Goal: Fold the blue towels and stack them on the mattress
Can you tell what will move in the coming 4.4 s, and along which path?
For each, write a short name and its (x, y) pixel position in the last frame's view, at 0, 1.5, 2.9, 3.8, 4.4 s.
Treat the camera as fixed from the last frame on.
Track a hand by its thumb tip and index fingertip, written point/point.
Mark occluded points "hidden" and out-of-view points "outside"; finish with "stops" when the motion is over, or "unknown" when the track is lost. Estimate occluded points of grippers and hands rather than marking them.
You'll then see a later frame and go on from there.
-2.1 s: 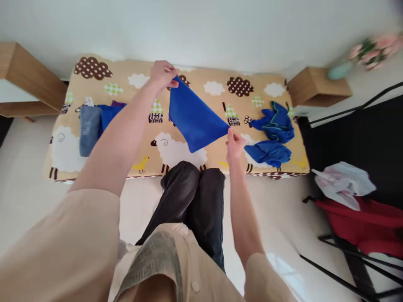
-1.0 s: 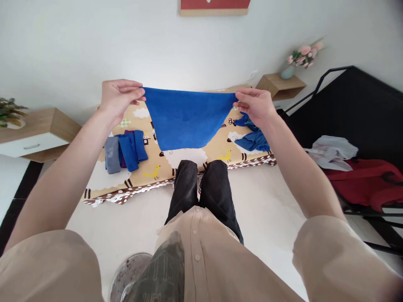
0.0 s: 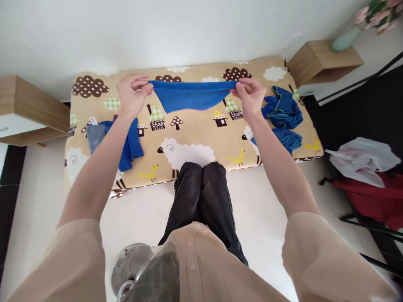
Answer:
square blue towel: (191, 95) (187, 138) (187, 145) (184, 140) (184, 140)
left hand: (153, 87)/(149, 81) (167, 163)/(164, 159) (166, 125)/(163, 125) (181, 127)/(177, 120) (182, 143)/(179, 136)
right hand: (235, 80)/(237, 83) (209, 158)/(216, 157) (200, 120)/(201, 120) (189, 126)/(190, 119) (190, 139)/(191, 130)

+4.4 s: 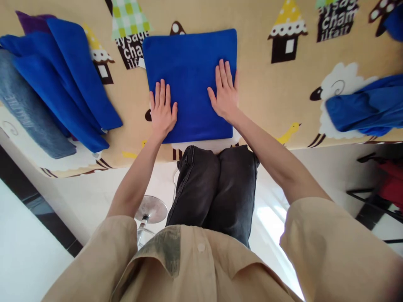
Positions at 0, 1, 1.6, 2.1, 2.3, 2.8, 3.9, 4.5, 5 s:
square blue towel: (191, 88) (191, 88) (191, 88) (191, 88) (191, 88) (191, 88) (193, 115) (194, 111) (192, 115)
left hand: (184, 105)/(178, 85) (163, 174)/(166, 165) (136, 184)/(124, 172) (136, 161)/(134, 159) (146, 155)/(148, 148) (165, 144)/(171, 135) (163, 151)/(166, 146) (161, 141)/(163, 139) (160, 145)/(162, 145)
right hand: (201, 97)/(204, 72) (246, 142)/(241, 140) (254, 154)/(249, 145) (242, 150)/(243, 141) (235, 145)/(234, 134) (221, 134)/(216, 127) (229, 157)/(224, 148) (228, 141)/(224, 138) (227, 143)/(225, 141)

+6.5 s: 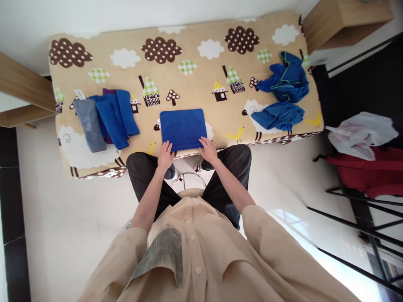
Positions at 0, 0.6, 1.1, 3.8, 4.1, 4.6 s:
right hand: (202, 147)/(199, 139) (203, 148)/(199, 140) (205, 142)/(200, 141) (209, 143)/(207, 140) (206, 147)/(202, 140) (207, 148)/(204, 138)

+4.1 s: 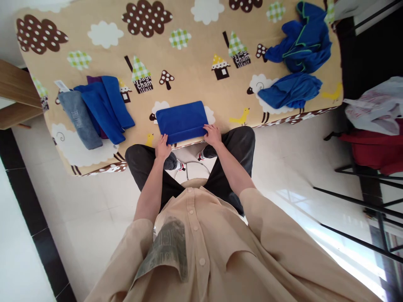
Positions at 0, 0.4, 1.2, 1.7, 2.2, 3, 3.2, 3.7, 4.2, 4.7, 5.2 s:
left hand: (169, 145)/(169, 135) (168, 148)/(167, 134) (163, 136)/(162, 135) (162, 138)/(161, 137) (165, 137)/(164, 134) (167, 139)/(170, 129) (167, 134)/(166, 128) (162, 126)/(163, 129) (162, 126)/(163, 131) (164, 127)/(160, 130) unknown
right hand: (207, 134)/(202, 128) (208, 136)/(204, 124) (209, 122)/(208, 121) (210, 125)/(211, 124) (207, 128)/(204, 123) (208, 131)/(203, 122) (206, 127)/(204, 121) (207, 116)/(206, 119) (205, 117)/(205, 121) (203, 118)/(207, 118) (196, 117)/(199, 117)

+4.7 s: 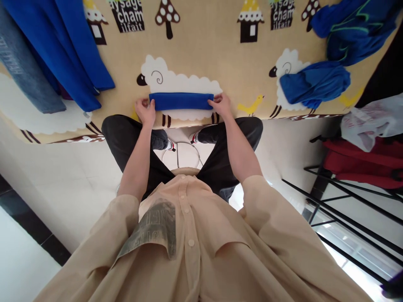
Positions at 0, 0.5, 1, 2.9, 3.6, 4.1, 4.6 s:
square blue towel: (181, 102) (182, 101) (183, 96) (84, 69) (63, 43) stops
right hand: (207, 97)/(212, 97) (199, 93)/(202, 93) (194, 97)/(200, 99) unknown

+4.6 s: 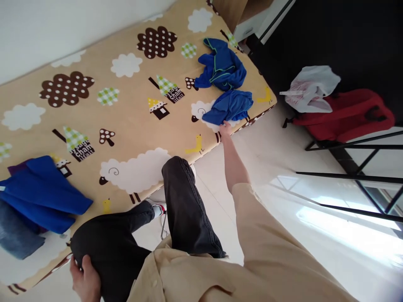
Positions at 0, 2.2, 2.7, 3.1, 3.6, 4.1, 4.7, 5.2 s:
long blue towel: (227, 108) outside outside (105, 272) (86, 231) (118, 206) (98, 129) (134, 142)
right hand: (219, 123)/(220, 118) (158, 210)/(156, 211) (190, 160)/(184, 158) (221, 150)/(214, 148) (225, 119)/(216, 116) (235, 104)/(227, 103) (205, 64)/(198, 59) (196, 130)/(192, 130)

